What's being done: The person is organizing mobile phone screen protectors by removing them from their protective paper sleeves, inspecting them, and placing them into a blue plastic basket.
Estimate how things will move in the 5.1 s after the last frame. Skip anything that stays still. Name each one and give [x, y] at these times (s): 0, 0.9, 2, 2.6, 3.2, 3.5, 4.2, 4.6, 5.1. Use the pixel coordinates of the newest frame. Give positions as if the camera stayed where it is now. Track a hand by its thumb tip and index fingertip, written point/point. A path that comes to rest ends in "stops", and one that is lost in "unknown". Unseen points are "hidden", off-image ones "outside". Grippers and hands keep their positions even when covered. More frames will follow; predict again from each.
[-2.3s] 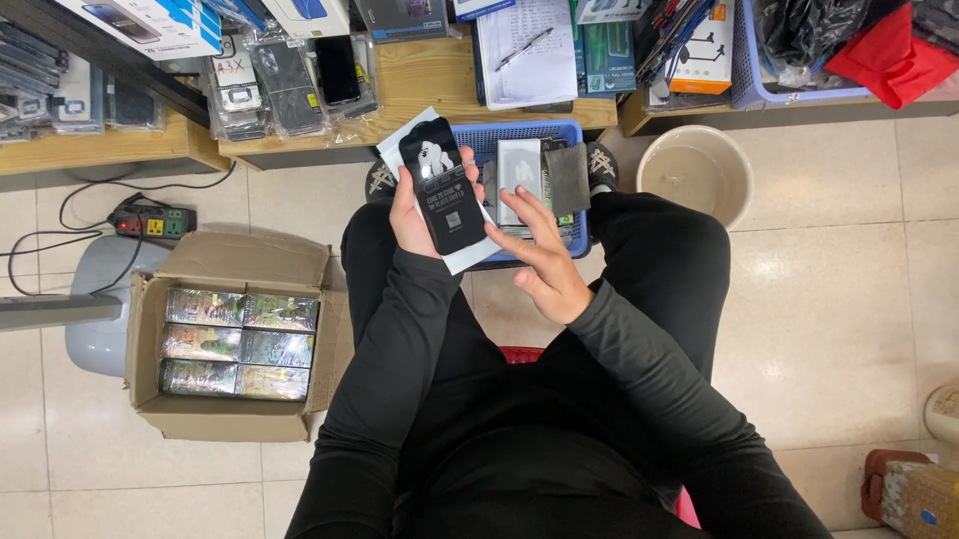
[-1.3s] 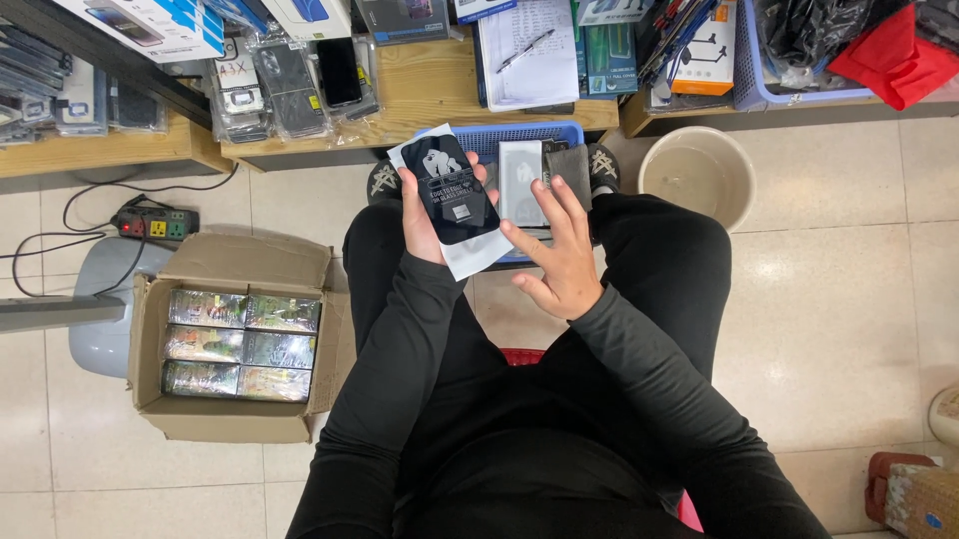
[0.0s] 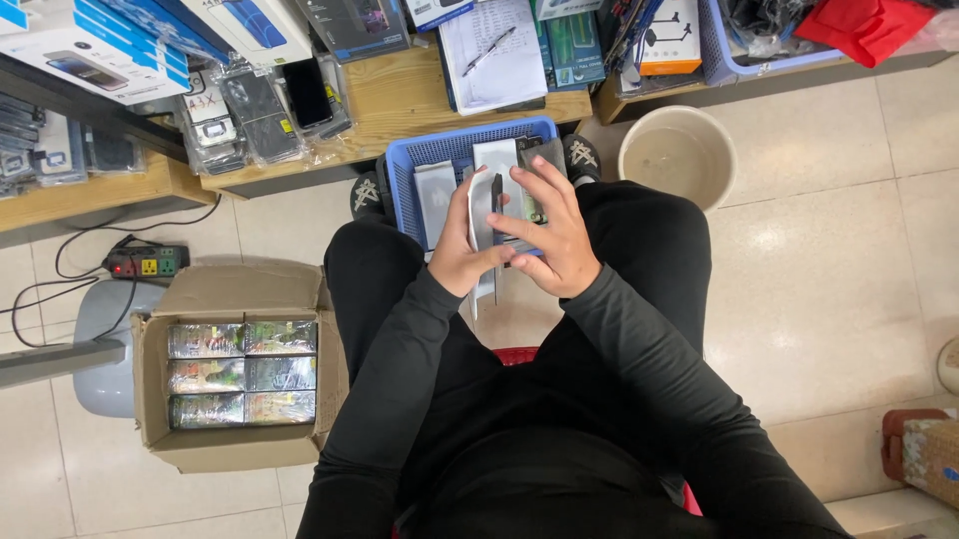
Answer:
black glass screen protector: [498, 232] [548, 224] [536, 224] [536, 225] [521, 212] [480, 213] [473, 224] [473, 227] [467, 222]
white paper sleeve: [479, 237] [475, 225] [483, 231] [479, 222] [507, 212] [460, 231] [455, 239] stops
left hand: [512, 248]/[476, 166] [490, 210]/[480, 172] [498, 207]/[503, 196] [493, 203]/[493, 186] [532, 236]/[513, 183] [453, 206]/[496, 194] [437, 213]/[503, 213] [438, 214]/[496, 204] [435, 216]/[490, 201]
right hand: [514, 265]/[486, 216] [588, 173]/[537, 150] [572, 170]/[525, 153] [573, 177]/[527, 155] [534, 206]/[542, 150] [559, 183]/[533, 154] [539, 186]/[503, 193] [535, 186]/[502, 196] [531, 187]/[501, 197]

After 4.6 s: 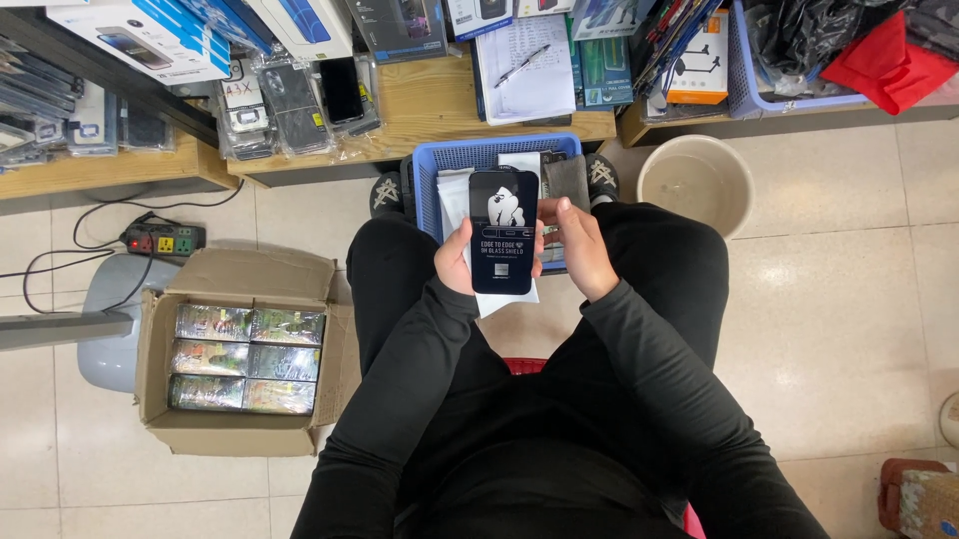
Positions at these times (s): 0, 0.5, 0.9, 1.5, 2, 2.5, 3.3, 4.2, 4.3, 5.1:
black glass screen protector: [502, 231] [496, 225] [504, 221] [540, 243] [569, 231] [586, 216] [596, 194] [563, 204] [543, 211] hidden
white paper sleeve: [482, 243] [479, 240] [487, 237] [527, 243] [525, 251] [520, 261] [534, 236] [536, 244] [523, 266] [530, 251]
left hand: [469, 215]/[528, 210] [465, 217]/[520, 207] [472, 201]/[529, 203] [528, 221]/[535, 218] [536, 234]/[534, 239] [522, 221]/[523, 213] [525, 226]/[530, 221] [536, 230]/[535, 222] [531, 225]/[529, 219] [542, 233]/[533, 221]
right hand: [565, 197]/[530, 205] [560, 197]/[528, 205] [567, 198]/[540, 189] [566, 201]/[591, 155] [585, 219]/[595, 148] [618, 194]/[609, 148] [632, 178]/[644, 151] [555, 205]/[590, 163] [537, 218]/[555, 176] [546, 224]/[549, 195]

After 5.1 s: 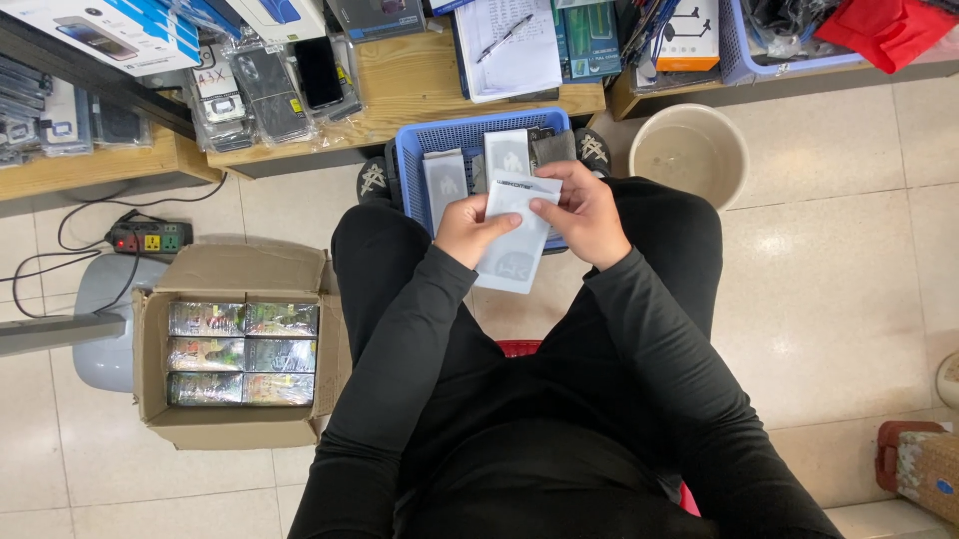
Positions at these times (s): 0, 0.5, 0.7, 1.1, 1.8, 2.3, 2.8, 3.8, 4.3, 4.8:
white paper sleeve: [517, 232] [517, 234] [512, 236] [499, 217] [518, 209] [536, 226] [512, 244] [446, 187] stops
left hand: [528, 213]/[520, 201] [528, 214]/[519, 208] [524, 212]/[515, 207] [496, 185]/[490, 187] [499, 189]/[497, 202] [534, 210]/[516, 221] [506, 189]/[504, 203] [438, 190]/[431, 162] [466, 196]/[439, 177] [479, 175]/[462, 171]
right hand: [533, 203]/[535, 173] [529, 201]/[531, 184] [523, 206]/[525, 193] [495, 249]/[498, 238] [494, 211]/[497, 229] [554, 170]/[547, 187] [541, 182]/[532, 199] [491, 239]/[491, 237] [479, 262]/[475, 252] [488, 260]/[486, 254]

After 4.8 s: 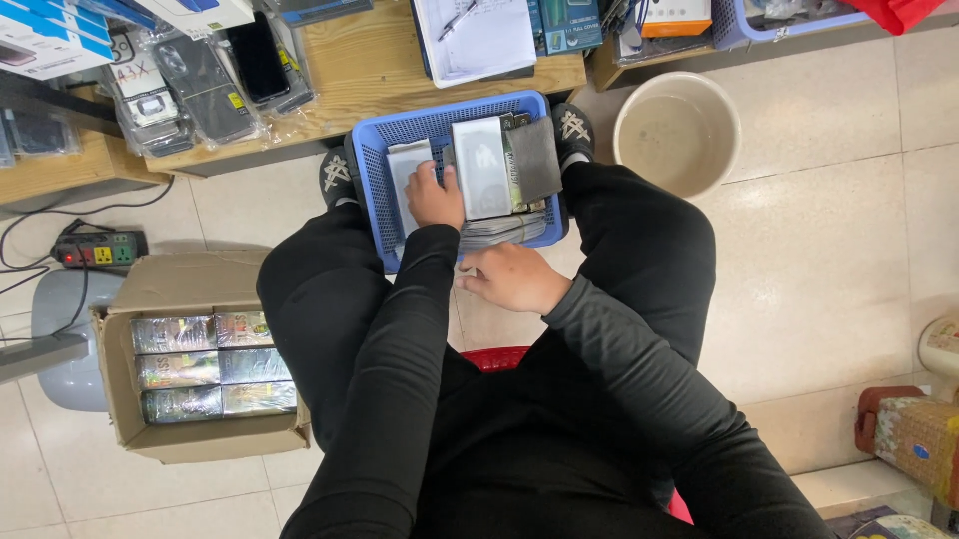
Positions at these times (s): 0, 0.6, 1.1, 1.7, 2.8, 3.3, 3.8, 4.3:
white paper sleeve: [481, 168] [464, 193] [454, 250] [492, 398] outside hidden hidden outside
black glass screen protector: hidden hidden hidden hidden [435, 488] outside outside outside
left hand: [452, 171]/[432, 166] [453, 189]/[444, 193] [458, 206]/[442, 191] [443, 202]/[450, 207] outside/[492, 529] outside outside outside
right hand: [463, 281]/[462, 271] [494, 231]/[498, 217] [516, 206]/[528, 203] [504, 267]/[503, 259] outside outside/[515, 519] outside outside

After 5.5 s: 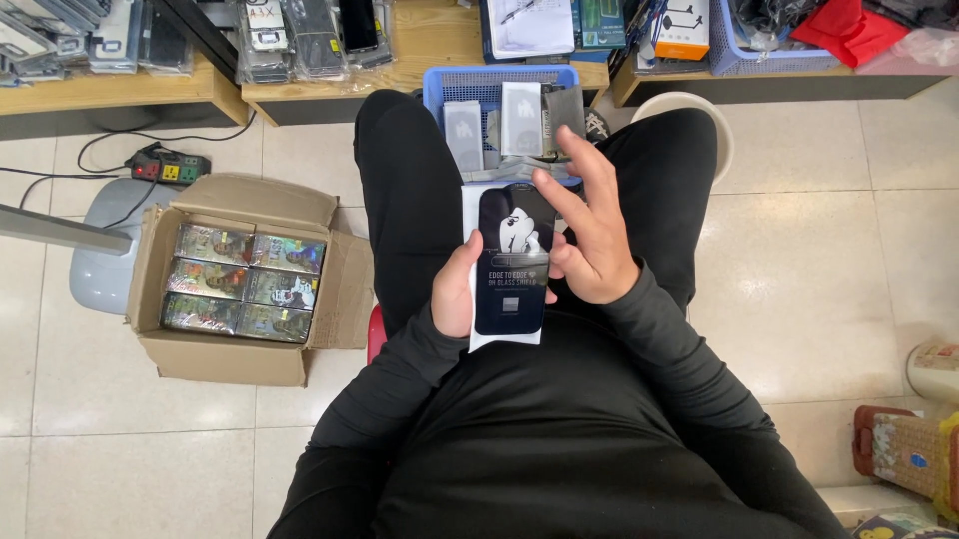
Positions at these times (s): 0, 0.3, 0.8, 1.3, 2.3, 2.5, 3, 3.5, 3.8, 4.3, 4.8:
white paper sleeve: [494, 269] [487, 263] [451, 233] [486, 255] [483, 258] [488, 265] [489, 265] [478, 255] [461, 235] [435, 215] [419, 212]
black glass screen protector: [514, 259] [504, 255] [464, 227] [500, 248] [502, 256] [509, 264] [510, 265] [493, 252] [476, 235] [443, 215] [430, 204]
left hand: [476, 230]/[538, 224] [463, 229]/[511, 208] [413, 192]/[494, 180] [464, 219]/[520, 199] [437, 207]/[516, 192] [449, 226]/[518, 224] [469, 233]/[528, 226] [446, 231]/[512, 211] [429, 211]/[489, 184] [389, 188]/[471, 166] [358, 174]/[425, 138]
right hand: [555, 254]/[532, 172] [523, 296]/[495, 222] [494, 375]/[448, 324] [527, 284]/[492, 217] [495, 330]/[458, 272] [507, 305]/[472, 232] [508, 290]/[485, 201] [535, 268]/[525, 170] [517, 277]/[507, 186] [510, 317]/[486, 235] [493, 353]/[465, 286]

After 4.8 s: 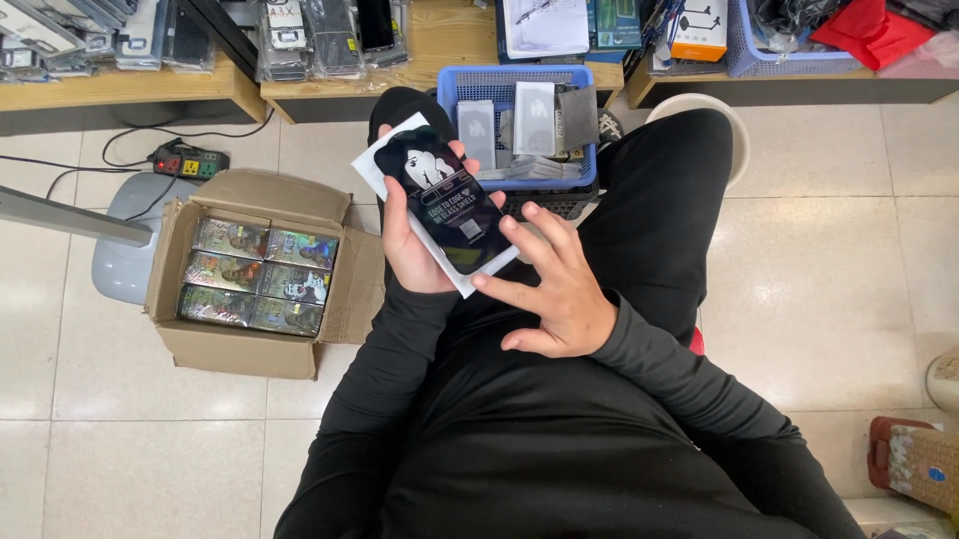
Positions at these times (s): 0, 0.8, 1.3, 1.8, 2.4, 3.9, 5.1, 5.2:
white paper sleeve: [432, 207] [432, 208] [449, 216] [499, 253] [523, 230] [483, 234] [488, 231] [490, 227]
black glass screen protector: [442, 199] [440, 205] [470, 213] [523, 256] [542, 238] [577, 239] stops
left hand: [372, 168]/[439, 134] [373, 171]/[433, 137] [405, 178]/[463, 144] [518, 249]/[513, 168] [562, 277]/[527, 172] [464, 200]/[511, 197] [472, 197]/[495, 219] [479, 197]/[486, 235]
right hand: [501, 348]/[475, 280] [525, 330]/[506, 260] [512, 361]/[481, 301] [541, 312]/[508, 250] [535, 262]/[566, 164] [633, 186]/[571, 149] [634, 188]/[574, 157] [637, 189]/[576, 156]

